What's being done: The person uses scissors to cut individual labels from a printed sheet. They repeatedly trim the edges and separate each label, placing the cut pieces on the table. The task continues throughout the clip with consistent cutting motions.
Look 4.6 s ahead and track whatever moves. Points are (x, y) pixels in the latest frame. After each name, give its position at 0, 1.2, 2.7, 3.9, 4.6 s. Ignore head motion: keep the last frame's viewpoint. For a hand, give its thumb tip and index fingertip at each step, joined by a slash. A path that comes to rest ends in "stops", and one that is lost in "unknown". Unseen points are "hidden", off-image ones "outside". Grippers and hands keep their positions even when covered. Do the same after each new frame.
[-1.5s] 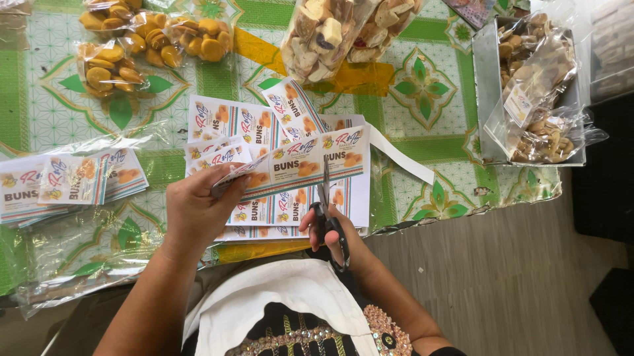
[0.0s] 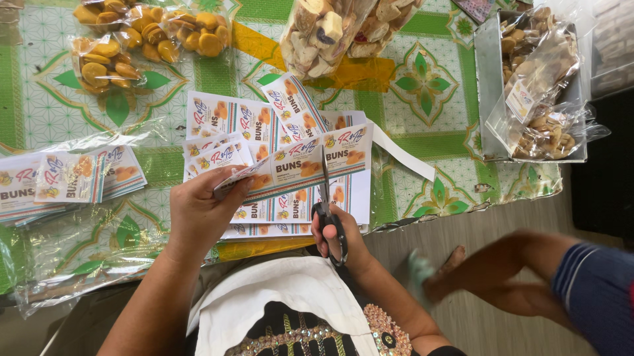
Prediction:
black-handled scissors: (327, 210) (328, 207) (306, 214) stops
strip of BUNS labels: (295, 161) (280, 182) (289, 165) (274, 183) (271, 181)
left hand: (249, 182)/(242, 169) (255, 192)/(252, 177) (272, 177)/(266, 168) (283, 191)/(279, 177) (280, 189)/(279, 177)
right hand: (330, 230)/(317, 227) (332, 223)/(317, 224) (318, 238)/(298, 235) stops

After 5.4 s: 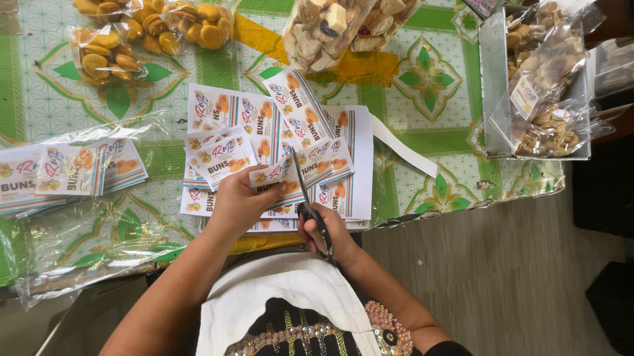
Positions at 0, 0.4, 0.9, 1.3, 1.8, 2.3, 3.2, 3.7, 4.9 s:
black-handled scissors: (308, 206) (307, 205) (369, 166) (347, 152) (384, 157) (336, 178) (340, 126) (325, 109) (311, 202)
strip of BUNS labels: (274, 179) (269, 176) (285, 163) (287, 164) (287, 163) hidden hidden hidden hidden
strip of BUNS labels: (302, 115) (302, 115) (302, 115) (302, 115) (302, 115) (302, 115) (302, 115) (302, 115) (260, 158)
small stack of cut BUNS labels: (221, 155) (221, 155) (221, 155) (221, 155) (221, 155) (221, 155) (223, 156) (209, 148) (203, 155)
single cut BUNS label: (327, 161) (327, 161) (327, 161) (327, 161) (338, 163) (300, 193) hidden hidden hidden
left hand: (283, 186)/(284, 175) (268, 174)/(266, 167) (282, 166)/(274, 157) (278, 167)/(268, 150) (285, 181)/(273, 144) (286, 178)/(285, 178) (216, 159)/(210, 143) (256, 168)/(244, 140) (217, 180)/(207, 168)
right hand: (311, 225)/(303, 226) (317, 218)/(302, 230) (337, 180)/(353, 173) (335, 164)/(356, 159) (354, 175)/(369, 166) (316, 193)/(324, 184) (331, 141)/(338, 134) (322, 123)/(330, 109) (316, 226)/(295, 211)

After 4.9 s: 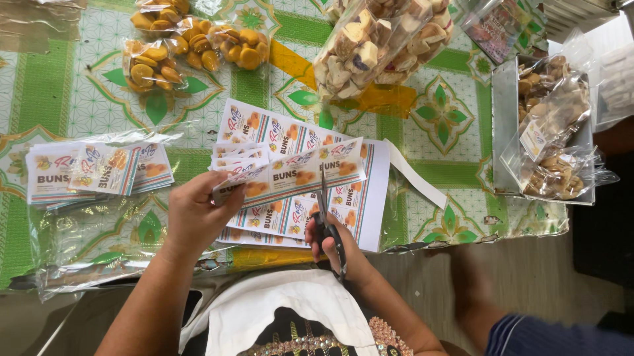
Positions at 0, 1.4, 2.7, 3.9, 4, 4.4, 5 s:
black-handled scissors: (326, 220) (327, 219) (332, 219) (315, 228) stops
strip of BUNS labels: (292, 174) (298, 177) (284, 193) (273, 161) (287, 164) (306, 179) (308, 179)
left hand: (242, 190)/(234, 178) (248, 194)/(243, 179) (259, 202)/(258, 191) (252, 175)/(250, 159) (265, 177)/(260, 164) (284, 187)/(276, 176) (285, 189)/(277, 177)
right hand: (331, 243)/(308, 227) (326, 236)/(316, 234) (331, 231)/(321, 232) (331, 251)/(302, 241) (327, 253)/(300, 241) (328, 250)/(301, 237) (325, 251)/(307, 243)

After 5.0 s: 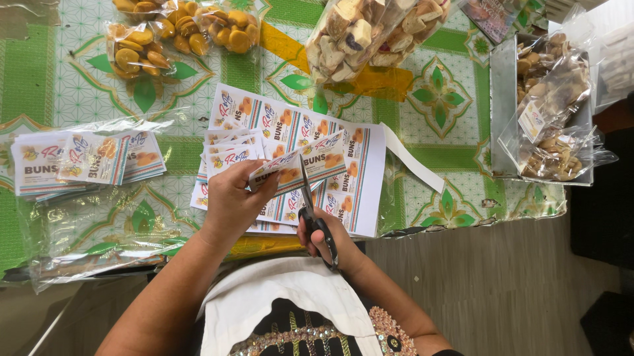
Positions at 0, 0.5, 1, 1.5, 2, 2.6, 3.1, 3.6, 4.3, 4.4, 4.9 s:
black-handled scissors: (311, 212) (311, 210) (314, 209) (316, 208) (313, 205) (306, 204) (350, 186) (321, 144) (312, 137) (295, 140) (293, 139)
strip of BUNS labels: (299, 164) (299, 163) (283, 182) (286, 181) (282, 181) (275, 177) (285, 170) (294, 160) hidden hidden hidden
single cut BUNS label: hidden hidden (323, 167) (323, 167) (323, 167) (323, 167) (323, 167) (323, 167) (259, 140) (235, 141) hidden
left hand: (278, 176)/(269, 164) (279, 174)/(275, 166) (286, 190)/(285, 178) (290, 189)/(289, 178) (287, 187)/(288, 176) (280, 181)/(272, 160) (281, 172)/(281, 160) (295, 165)/(294, 150) (187, 127)/(180, 112) (194, 128)/(186, 114) (231, 144)/(207, 126)
right hand: (321, 238)/(303, 231) (317, 234)/(305, 231) (323, 236)/(303, 224) (321, 225)/(305, 225) (318, 228)/(306, 228) (314, 215)/(306, 229) (340, 196)/(334, 185) (307, 163)/(326, 153) (282, 154)/(295, 146) (270, 155)/(281, 148) (270, 164)/(279, 149)

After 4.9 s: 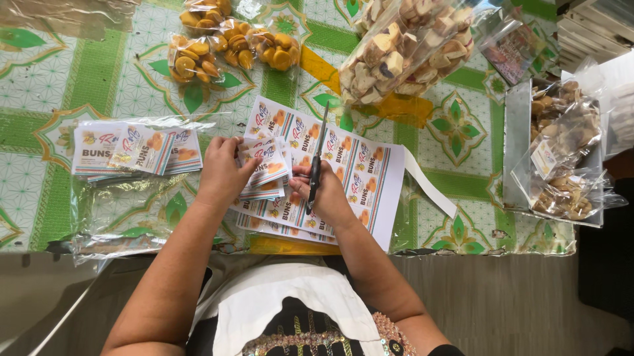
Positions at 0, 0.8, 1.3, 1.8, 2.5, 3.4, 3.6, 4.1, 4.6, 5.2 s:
black-handled scissors: (317, 161) (307, 168) (413, 159) (414, 161) (517, 196) (359, 223) stops
small stack of cut BUNS labels: (263, 168) (250, 168) (204, 159) (201, 161) (199, 161) hidden hidden hidden hidden hidden
full printed sheet of BUNS labels: (315, 168) (315, 168) (315, 168) (315, 168) (355, 190) (246, 111) (249, 121) (253, 128) stops
left hand: (259, 161)/(239, 142) (247, 168)/(231, 144) (203, 163)/(192, 130) (198, 159)/(173, 125) (283, 170)/(265, 136) (165, 134)/(163, 127) (172, 147)/(168, 134) (174, 154)/(170, 141) stops
right hand: (293, 182)/(302, 169) (286, 189)/(292, 170) (409, 173)/(413, 170) (409, 165)/(417, 165) (470, 187)/(490, 188) (378, 254)/(344, 236) (381, 251)/(345, 232) stops

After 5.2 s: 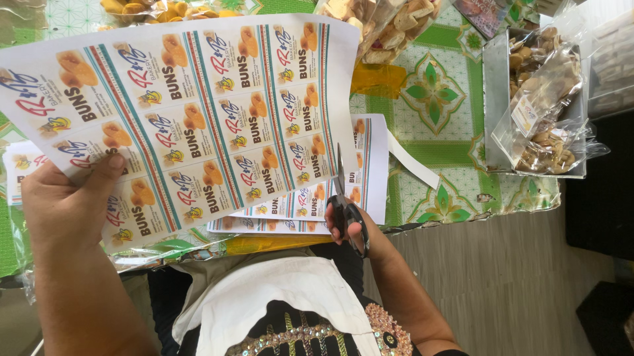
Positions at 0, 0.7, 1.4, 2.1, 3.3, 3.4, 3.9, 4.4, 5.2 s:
black-handled scissors: (343, 201) (343, 202) (345, 200) (345, 200) (349, 201) (348, 200) (349, 200) (354, 200) (357, 197)
full printed sheet of BUNS labels: (199, 119) (201, 120) (201, 115) (201, 115) (218, 138) (217, 137) (217, 137) (226, 156) (228, 153)
left hand: (117, 160)/(110, 143) (116, 161)/(112, 149) (117, 159)/(109, 140) (118, 157)/(113, 145) (137, 169)/(134, 153) (135, 168)/(132, 154) (134, 170)/(131, 155) (147, 178)/(146, 167) (150, 179)/(150, 169)
right hand: (363, 228)/(328, 213) (361, 226)/(330, 214) (356, 216)/(333, 218) (353, 219)/(337, 221) (353, 211)/(336, 224) (351, 213)/(336, 223) (347, 216)/(336, 222) (358, 223)/(333, 211) (350, 219)/(338, 210)

